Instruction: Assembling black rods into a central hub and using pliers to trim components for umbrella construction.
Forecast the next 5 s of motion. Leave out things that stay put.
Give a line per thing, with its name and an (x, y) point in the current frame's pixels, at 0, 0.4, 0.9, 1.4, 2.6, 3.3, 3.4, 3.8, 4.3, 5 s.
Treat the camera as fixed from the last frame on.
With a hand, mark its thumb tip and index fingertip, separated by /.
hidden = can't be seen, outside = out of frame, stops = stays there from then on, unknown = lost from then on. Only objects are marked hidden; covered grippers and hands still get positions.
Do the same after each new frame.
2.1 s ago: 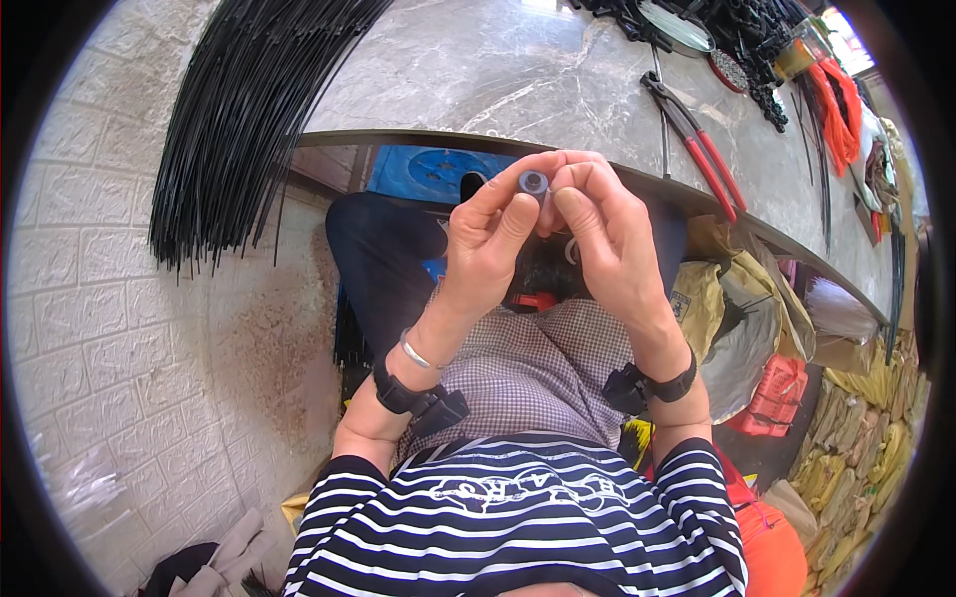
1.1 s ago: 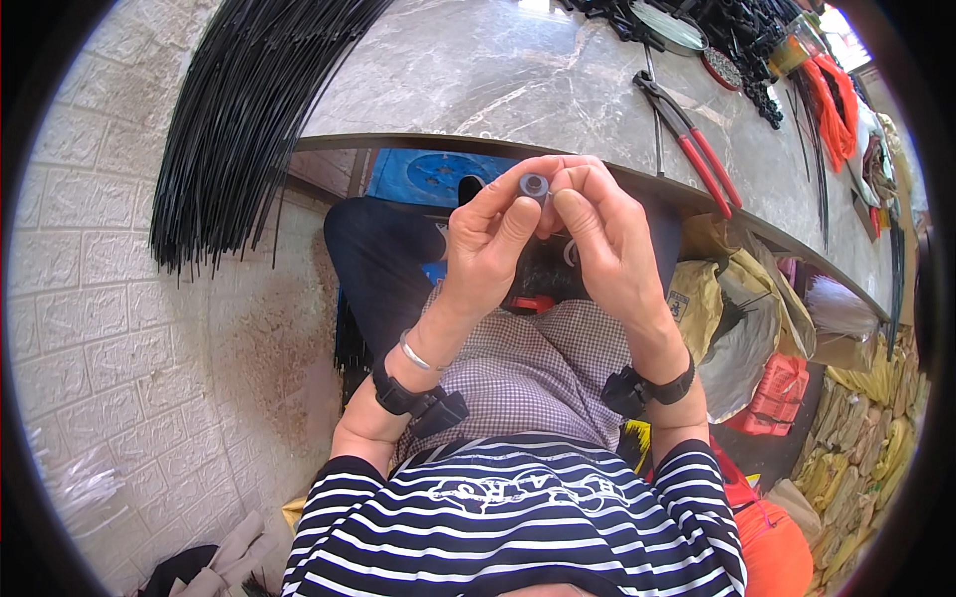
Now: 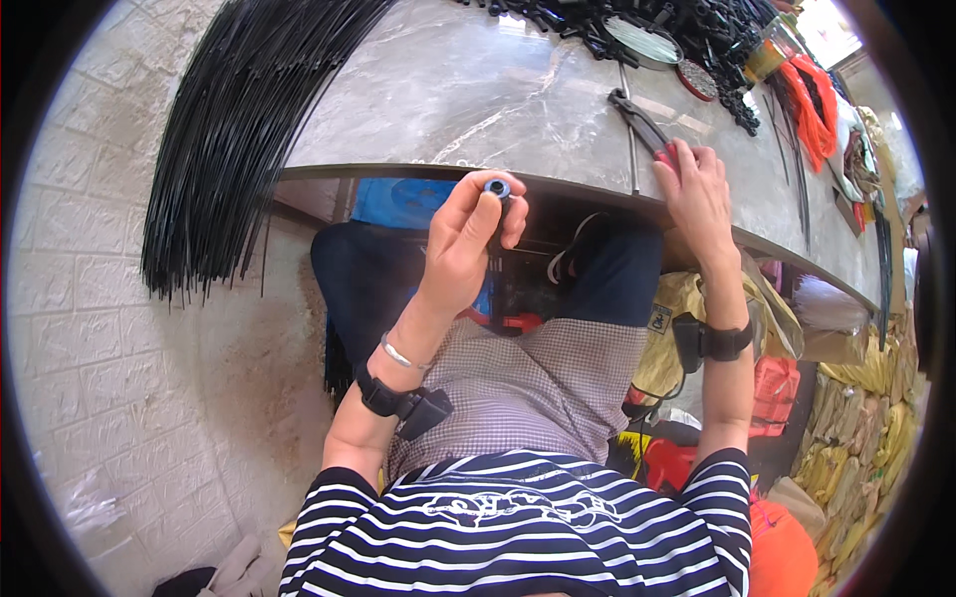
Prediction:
red-handled pliers: (657, 145) (600, 263) (558, 295) (566, 307) (562, 277) (701, 165) (691, 152) stops
assembled umbrella rib frame with hub: (496, 209) (476, 213) (489, 239) (498, 253) (491, 233) (694, 277) (713, 268) (467, 342) (338, 320) hidden
left hand: (487, 196)/(519, 191) (449, 155)/(510, 186) (466, 172)/(524, 211) (477, 189)/(533, 227) (451, 169)/(515, 190) (732, 332)/(712, 202) (731, 372)/(712, 166) (470, 362)/(463, 321) (353, 370)/(334, 363) (375, 351)/(370, 344)
right hand: (661, 166)/(681, 144) (627, 291)/(602, 263) (602, 322)/(566, 315) (601, 334)/(573, 335) (586, 315)/(578, 274) (602, 273)/(605, 233) (693, 237)/(696, 214) (670, 252)/(650, 173) (657, 136)/(648, 120) (646, 209)/(636, 197)

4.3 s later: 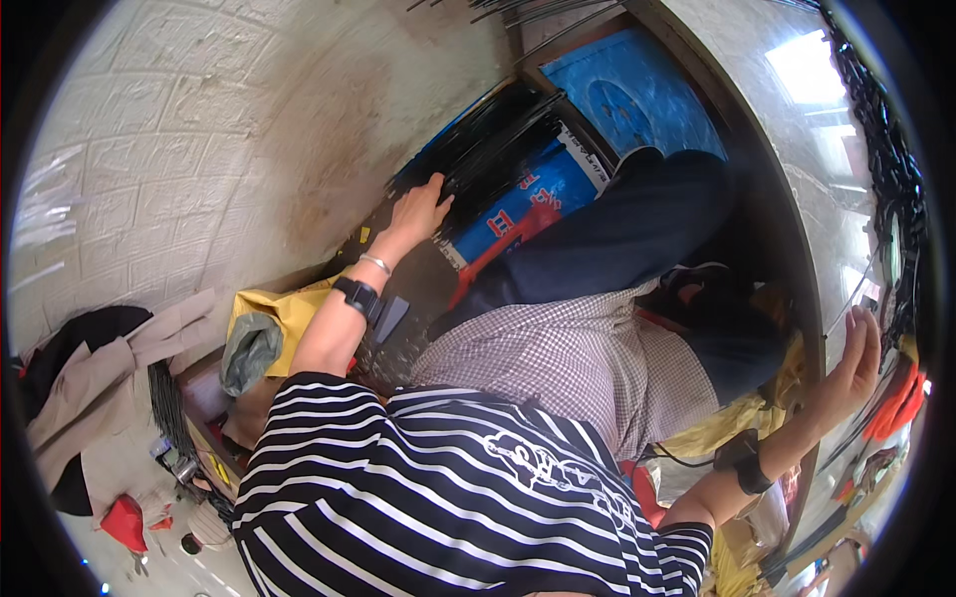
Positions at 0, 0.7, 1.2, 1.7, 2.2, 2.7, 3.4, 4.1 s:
left hand: (454, 201)/(439, 180) (517, 213)/(516, 201) (634, 23)/outside outside outside outside outside unknown
right hand: (862, 327)/(865, 310) (828, 364)/(830, 350) (798, 348)/(799, 336) (797, 346)/(797, 336) (797, 337)/(795, 328) (791, 334)/(792, 325) stops

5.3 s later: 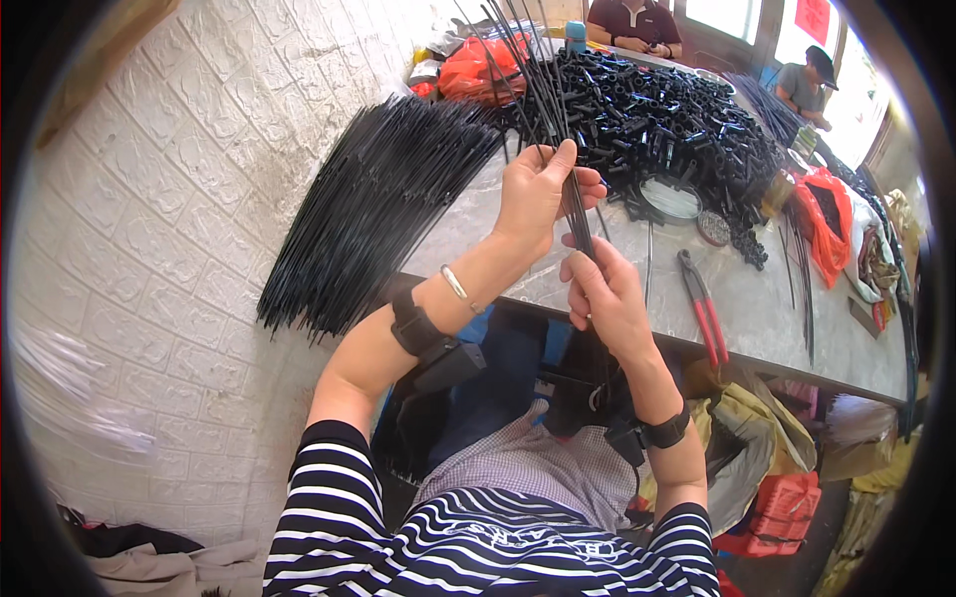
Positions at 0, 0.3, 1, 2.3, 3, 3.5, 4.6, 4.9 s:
bunch of black umbrella ribs: (569, 182) (559, 179) (576, 154) (631, 216) (566, 226) (561, 217) (557, 203) (562, 200)
left hand: (569, 140)/(570, 160) (565, 151)/(563, 173) (601, 165)/(598, 186) (495, 165)/(509, 192) (566, 204)/(565, 227) (568, 216)/(570, 237) (573, 238)/(581, 251) (577, 244)/(583, 260)
right hand: (574, 254)/(563, 247) (584, 258)/(566, 258) (578, 222)/(572, 200) (638, 270)/(619, 250) (601, 297)/(580, 302) (606, 303)/(589, 310) (580, 337)/(594, 325) (581, 343)/(596, 332)

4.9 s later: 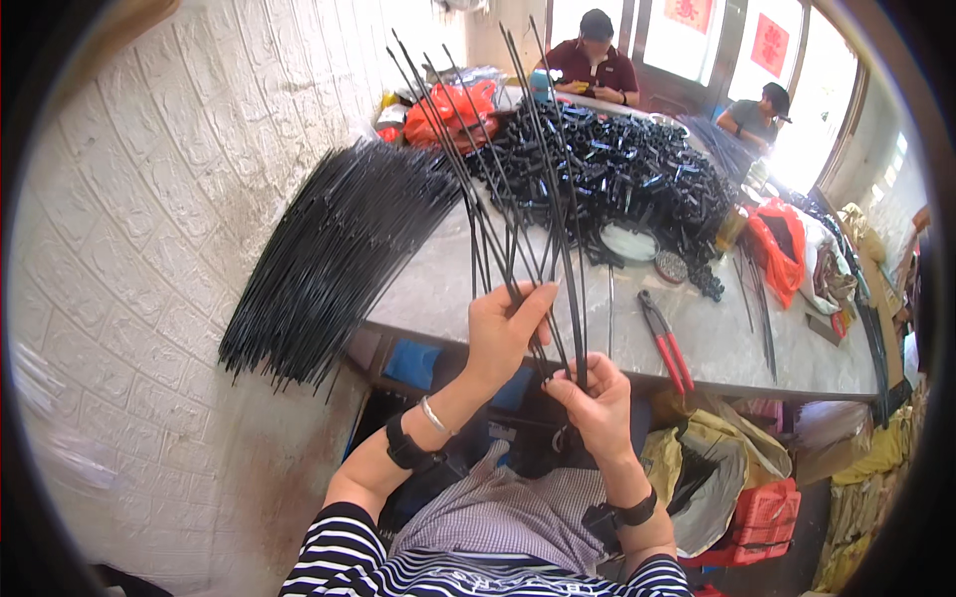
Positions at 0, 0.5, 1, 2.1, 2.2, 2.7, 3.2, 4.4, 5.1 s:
bunch of black umbrella ribs: (530, 246) (544, 238) (606, 238) (788, 251) (778, 253) (738, 261) (583, 275) (598, 298) (624, 307)
single black umbrella rib: hidden hidden (552, 195) (437, 108) (415, 112) hidden hidden hidden hidden
left hand: (547, 289)/(551, 304) (565, 291)/(567, 299) (600, 277)/(603, 286) (437, 109)/(442, 114) (412, 117)/(417, 121) (344, 277)/(341, 270) (532, 263)/(548, 275) (619, 307)/(631, 277) (604, 295)/(623, 279)
right hand: (552, 384)/(566, 372) (567, 380)/(581, 366) (618, 361)/(630, 351) (777, 339)/(762, 324) unknown

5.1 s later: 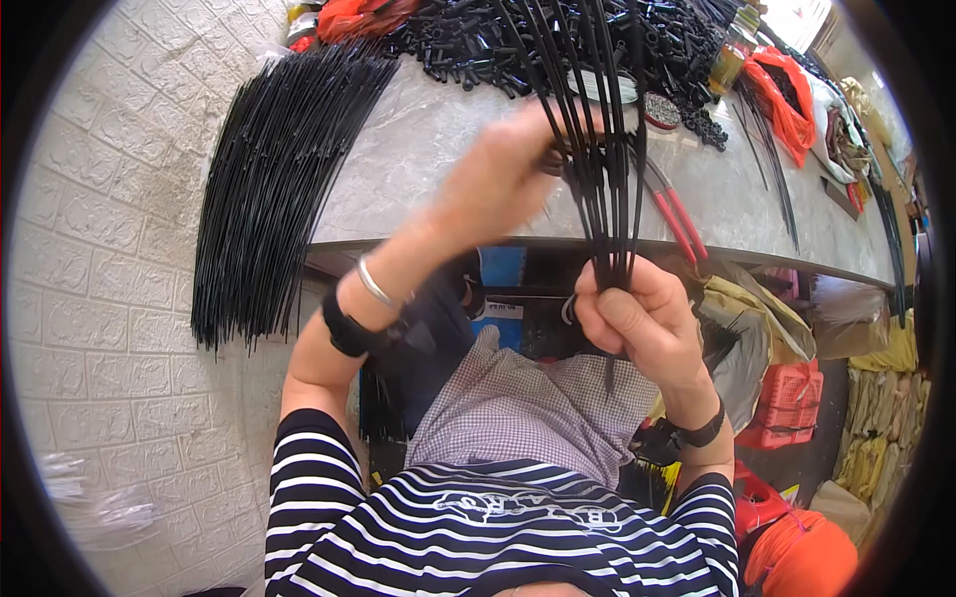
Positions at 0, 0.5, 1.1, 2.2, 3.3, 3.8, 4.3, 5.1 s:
bunch of black umbrella ribs: (600, 164) (524, 222) (493, 220) (501, 260) (485, 268) (486, 269) (489, 269) (499, 264)
left hand: (570, 151)/(593, 127) (519, 287)/(556, 211) (526, 263)/(526, 258) (520, 274)/(528, 264) (520, 272)/(530, 258) (524, 274)/(535, 259) stops
right hand: (602, 292)/(574, 283) (530, 280)/(521, 281) (514, 278)/(505, 271) (499, 183)/(520, 178) (513, 161)/(530, 165) (496, 174)/(511, 162) (516, 166)/(525, 169) (543, 179)/(555, 180)

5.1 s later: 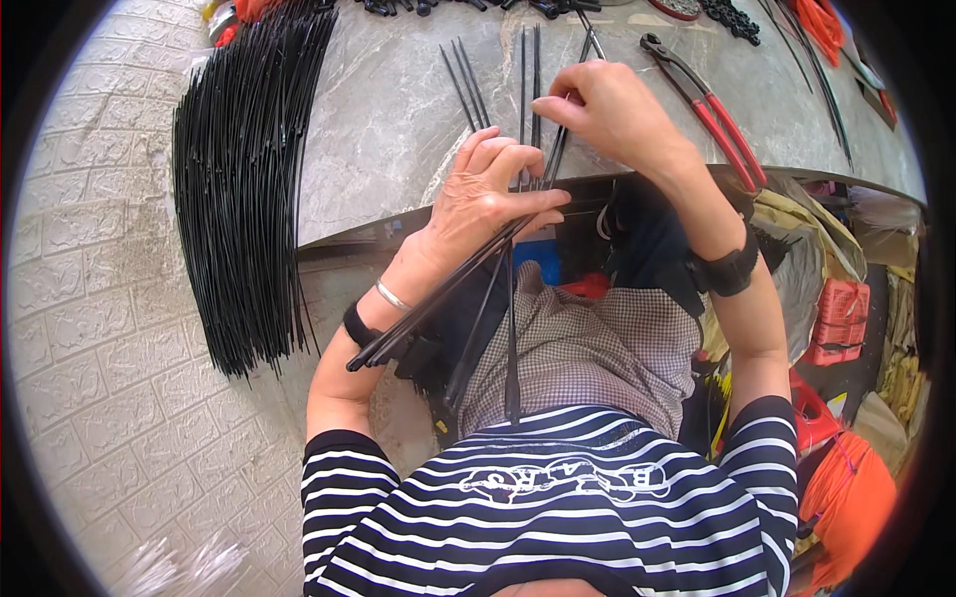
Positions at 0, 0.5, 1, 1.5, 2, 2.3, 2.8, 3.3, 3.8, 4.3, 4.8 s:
bunch of black umbrella ribs: (515, 216) (515, 216) (518, 218) (527, 179) (528, 179) (529, 179) (529, 176) (515, 168) (508, 160) (501, 162) (496, 161)
left hand: (547, 219)/(562, 199) (546, 218)/(562, 198) (550, 217)/(563, 197) (551, 225)/(555, 203) (543, 225)/(553, 208) (544, 221)/(552, 204) (551, 220)/(549, 204) (545, 227)/(553, 207) (538, 210)/(570, 193) (537, 214)/(573, 196) (527, 213)/(566, 191)
right hand: (547, 103)/(563, 99) (539, 126)/(560, 119) (547, 109)/(551, 89) (565, 114)/(574, 104) (539, 105)/(547, 84) (547, 93)/(557, 77) (547, 91)/(550, 83) (485, 100)/(502, 83) (480, 107)/(500, 85) (490, 116)/(478, 100) (491, 113)/(474, 99)

